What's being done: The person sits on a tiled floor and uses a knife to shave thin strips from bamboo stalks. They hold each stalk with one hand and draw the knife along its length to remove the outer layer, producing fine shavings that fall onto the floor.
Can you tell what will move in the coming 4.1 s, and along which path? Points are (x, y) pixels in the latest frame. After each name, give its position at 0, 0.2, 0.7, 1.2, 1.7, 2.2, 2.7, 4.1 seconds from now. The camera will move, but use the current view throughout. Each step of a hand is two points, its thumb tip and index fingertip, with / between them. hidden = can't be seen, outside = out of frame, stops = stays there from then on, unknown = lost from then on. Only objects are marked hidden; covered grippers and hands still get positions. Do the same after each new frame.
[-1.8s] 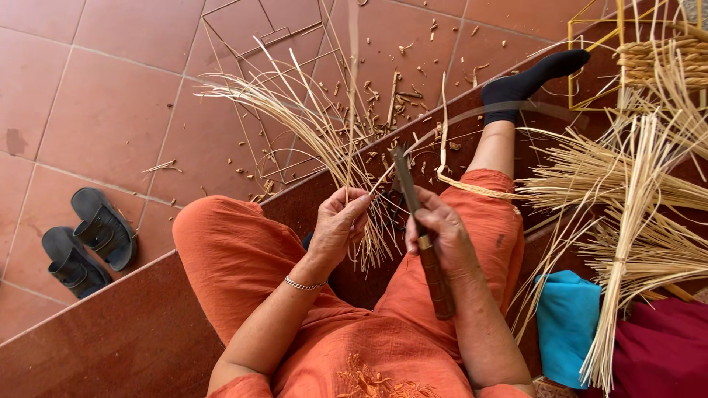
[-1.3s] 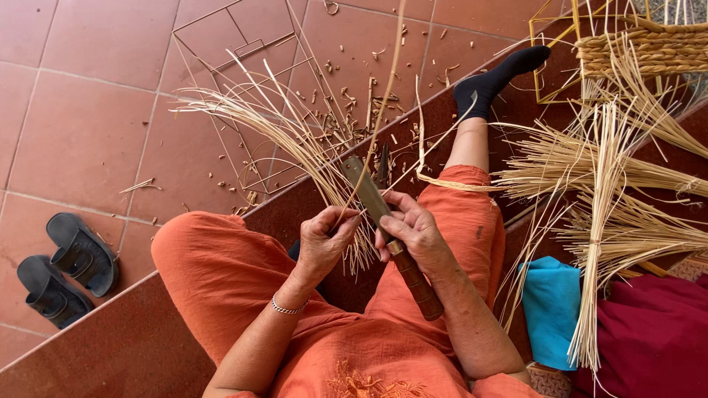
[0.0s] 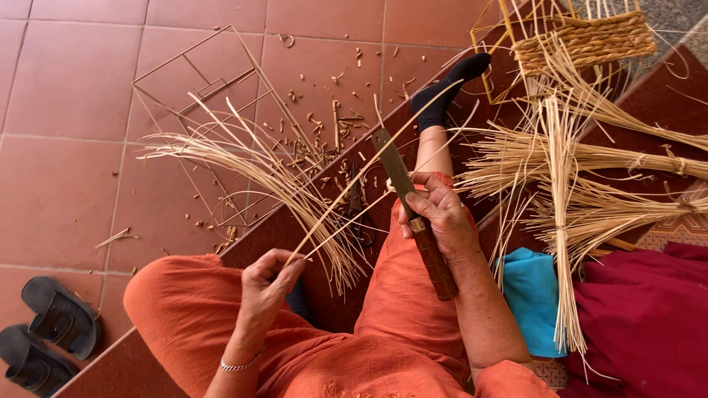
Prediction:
wooden-handled knife: (415, 219) (431, 213) (461, 196) (497, 184) (536, 181) (377, 244) (383, 254) (397, 260)
long thin bamboo strip: (354, 216) (355, 216) (354, 211) (344, 215) (291, 189) (342, 184) (327, 176) (328, 188)
left hand: (299, 265)/(302, 259) (282, 268)/(284, 264) (252, 271)/(257, 266) (243, 268)/(246, 263) (241, 244)/(245, 244) (338, 240)/(342, 231) (344, 241)/(351, 234) (300, 199)/(305, 194)
right hand: (412, 194)/(406, 181) (428, 187)/(424, 171) (461, 172)/(456, 157) (500, 157)/(497, 145) (544, 156)/(540, 146) (369, 219)/(351, 195) (372, 231)/(350, 207) (390, 239)/(400, 189)

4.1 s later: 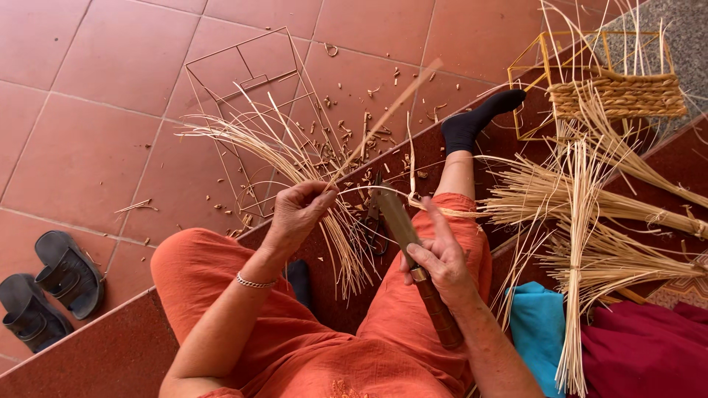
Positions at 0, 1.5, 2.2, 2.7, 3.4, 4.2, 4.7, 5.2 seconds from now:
wooden-handled knife: (416, 268) (428, 247) (474, 237) (513, 236) (497, 302) (429, 276) (415, 262) (413, 264)
long thin bamboo strip: (360, 188) (403, 210) (403, 204) (397, 195) (374, 120) (398, 152) (404, 193) (403, 182)
left hand: (331, 194)/(336, 191) (361, 238)/(360, 235) (323, 239)/(325, 235) (293, 230)/(300, 226) (343, 195)/(351, 183) (396, 179)/(406, 166) (403, 224)/(416, 227) (403, 224)/(414, 227)
right hand: (413, 247)/(428, 200) (427, 221)/(423, 217) (478, 211)/(474, 207) (520, 211)/(513, 206) (497, 280)/(501, 269) (413, 262)/(407, 261) (404, 235)/(401, 236) (397, 240)/(394, 240)

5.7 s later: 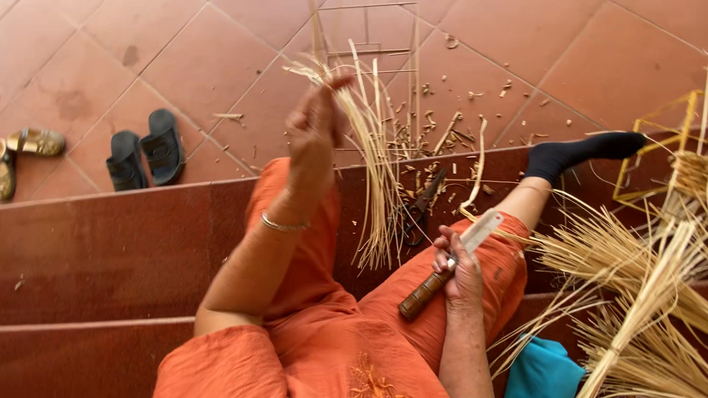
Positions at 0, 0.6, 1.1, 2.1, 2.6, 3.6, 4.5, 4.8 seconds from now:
wooden-handled knife: (451, 263) (454, 264) (446, 258) (441, 252) (445, 250) (446, 247) (446, 239) (426, 261)
long thin bamboo strip: (321, 55) (253, 153) (264, 206) (236, 152) stops
long thin bamboo strip: hidden hidden hidden hidden hidden (365, 190) (444, 153) (438, 196)
left hand: (324, 92)/(350, 83) (238, 183)/(241, 177) (248, 256)/(250, 256) (351, 144)/(356, 138) (371, 177)/(368, 177) (371, 184)/(372, 183) (384, 223)/(390, 213) (382, 220)/(393, 221)
right hand: (458, 235)/(444, 230) (461, 232)/(447, 228) (449, 222)/(437, 221) (451, 226)/(438, 223) (454, 224)/(441, 221) (467, 220)/(444, 218) (470, 219)/(460, 211) (436, 236)/(432, 211)

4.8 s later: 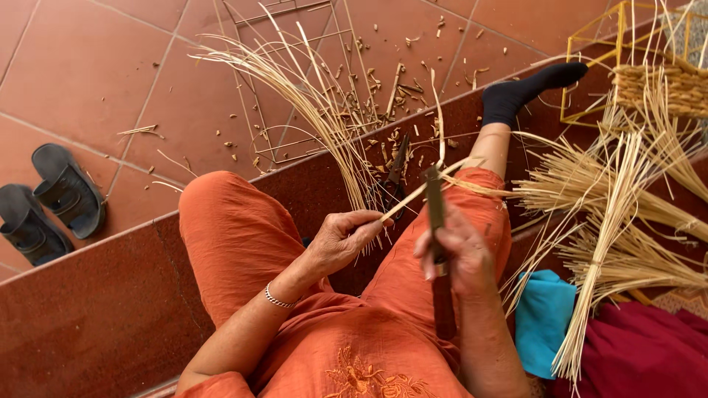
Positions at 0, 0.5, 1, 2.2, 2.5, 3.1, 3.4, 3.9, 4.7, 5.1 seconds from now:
wooden-handled knife: (440, 256) (416, 263) (427, 256) (460, 237) (514, 227) (450, 242) (463, 239) (516, 241) (539, 247) (578, 256)
long thin bamboo strip: (431, 185) (444, 208) (451, 207) (466, 203) (492, 204) (437, 223) (450, 216) (467, 218) (492, 210) (502, 202)
left hand: (380, 225)/(390, 220) (376, 242)/(381, 235) (360, 248)/(368, 246) (346, 251)/(354, 250) (334, 240)/(339, 232) (408, 244)/(410, 238) (413, 231)/(418, 226) (412, 230)/(416, 231) (387, 203)/(391, 200) (366, 181)/(372, 180)
right hand: (444, 229)/(430, 202) (415, 243)/(406, 225) (430, 236)/(424, 221) (467, 218)/(463, 204) (522, 211)/(525, 196) (457, 229)/(459, 212) (472, 225)/(477, 208) (524, 227)/(523, 206) (553, 232)/(557, 221) (593, 240)/(599, 228)

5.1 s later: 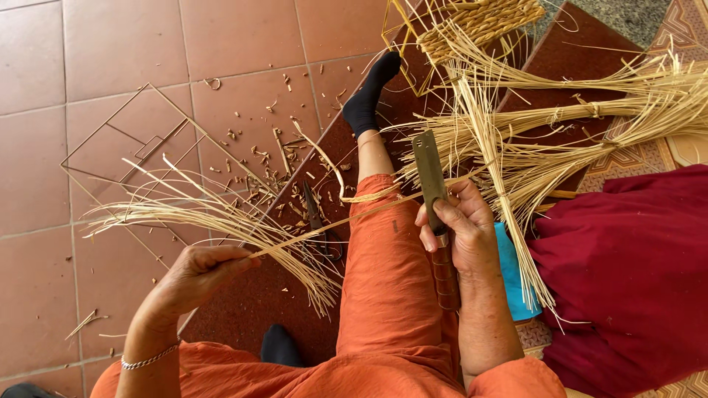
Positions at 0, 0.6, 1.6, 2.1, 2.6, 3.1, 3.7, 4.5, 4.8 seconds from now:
wooden-handled knife: (437, 221) (465, 212) (395, 257) (378, 253) (377, 251) (373, 266) (367, 283) (392, 233) (453, 204)
long thin bamboo strip: (360, 214) (356, 213) (329, 224) (335, 241) (337, 239) (333, 278) (340, 245) (340, 253) (320, 228)
left hand: (249, 265)/(257, 260) (210, 269)/(223, 262) (310, 252)/(322, 245) (316, 265)/(326, 255) (320, 264)/(330, 256) (319, 237)/(349, 239) (327, 212)/(337, 217) (341, 264)/(345, 253) (315, 244)/(319, 241)
right hand: (437, 202)/(437, 190) (471, 189)/(471, 177) (387, 238)/(370, 205) (374, 240)/(377, 192) (374, 240)/(367, 203) (372, 255)/(356, 225) (367, 273)/(348, 247) (388, 214)/(385, 192) (462, 179)/(472, 149)

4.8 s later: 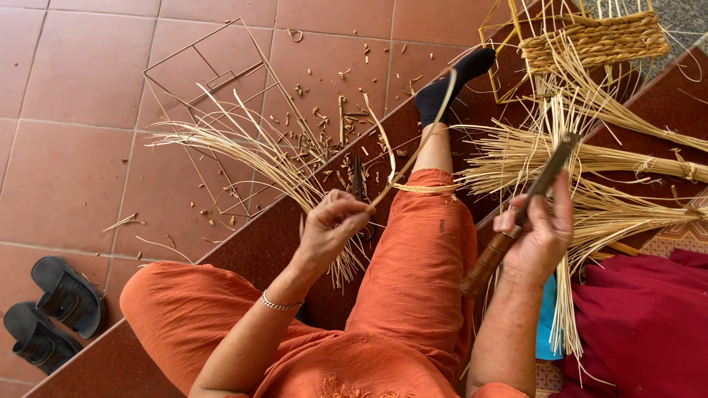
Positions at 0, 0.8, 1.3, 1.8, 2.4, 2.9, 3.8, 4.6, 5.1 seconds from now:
wooden-handled knife: (518, 219) (395, 255) (375, 245) (338, 276) (345, 264) (358, 249) (403, 218) (511, 179) (382, 255)
long thin bamboo strip: (376, 201) (295, 200) (356, 193) (324, 232) (316, 249) (309, 252) (318, 242) (283, 243) (290, 233)
left hand: (366, 215)/(371, 213) (271, 205)/(267, 204) (294, 259)/(295, 251) (286, 269)/(284, 261) (285, 279)/(286, 277) (270, 289)/(272, 286) (235, 304)/(241, 298) (220, 287)/(225, 285) (279, 250)/(277, 242)
right hand: (537, 196)/(560, 169) (390, 224)/(374, 200) (370, 219)/(352, 193) (332, 254)/(318, 239) (341, 244)/(333, 233) (353, 229)/(348, 221) (401, 196)/(397, 188) (524, 146)/(520, 138) (375, 233)/(366, 202)

